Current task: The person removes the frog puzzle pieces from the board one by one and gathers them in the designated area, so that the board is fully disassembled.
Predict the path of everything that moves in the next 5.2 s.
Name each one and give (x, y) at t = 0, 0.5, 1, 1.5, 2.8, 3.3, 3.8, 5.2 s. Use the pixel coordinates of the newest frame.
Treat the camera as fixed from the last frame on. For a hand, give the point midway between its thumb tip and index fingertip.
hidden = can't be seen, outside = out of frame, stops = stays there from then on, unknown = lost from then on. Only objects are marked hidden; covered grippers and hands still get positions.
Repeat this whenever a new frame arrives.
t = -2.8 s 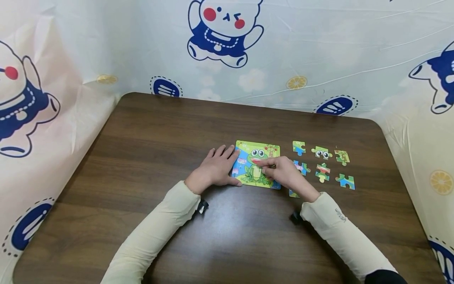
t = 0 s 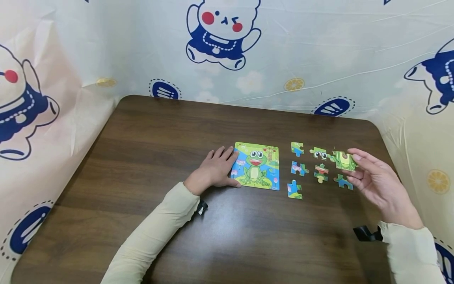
green frog belly puzzle piece: (345, 161) (352, 163) (355, 165) (353, 167) (326, 194) stops
right hand: (346, 154) (353, 156) (352, 156) (350, 158) (324, 186) (336, 178) (347, 148) (275, 136)

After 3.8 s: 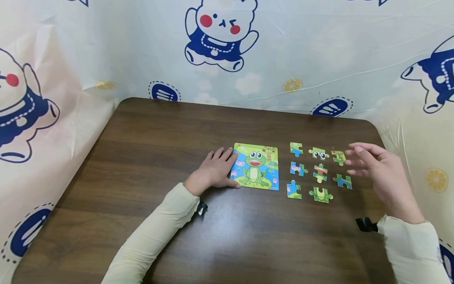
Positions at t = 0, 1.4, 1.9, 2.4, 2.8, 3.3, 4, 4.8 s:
blue and green corner puzzle piece: (270, 182) (270, 182) (270, 182) (270, 182) (270, 182) (270, 181) (270, 179) (273, 159)
right hand: (345, 148) (274, 136) (268, 143) (258, 158) (256, 161) (255, 162) (257, 171) (265, 153)

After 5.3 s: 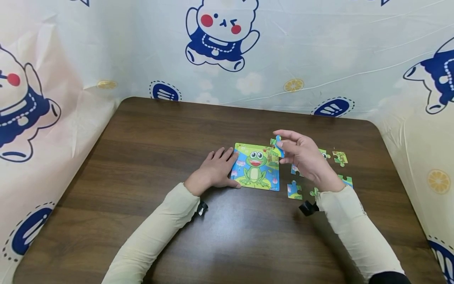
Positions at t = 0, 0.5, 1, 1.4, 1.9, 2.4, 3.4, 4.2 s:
blue and green corner puzzle piece: (278, 146) (280, 145) (287, 146) (299, 148) (327, 158) (359, 169) (365, 180) hidden
right hand: (269, 138) (271, 136) (278, 136) (291, 137) (319, 146) (355, 158) (361, 171) unknown

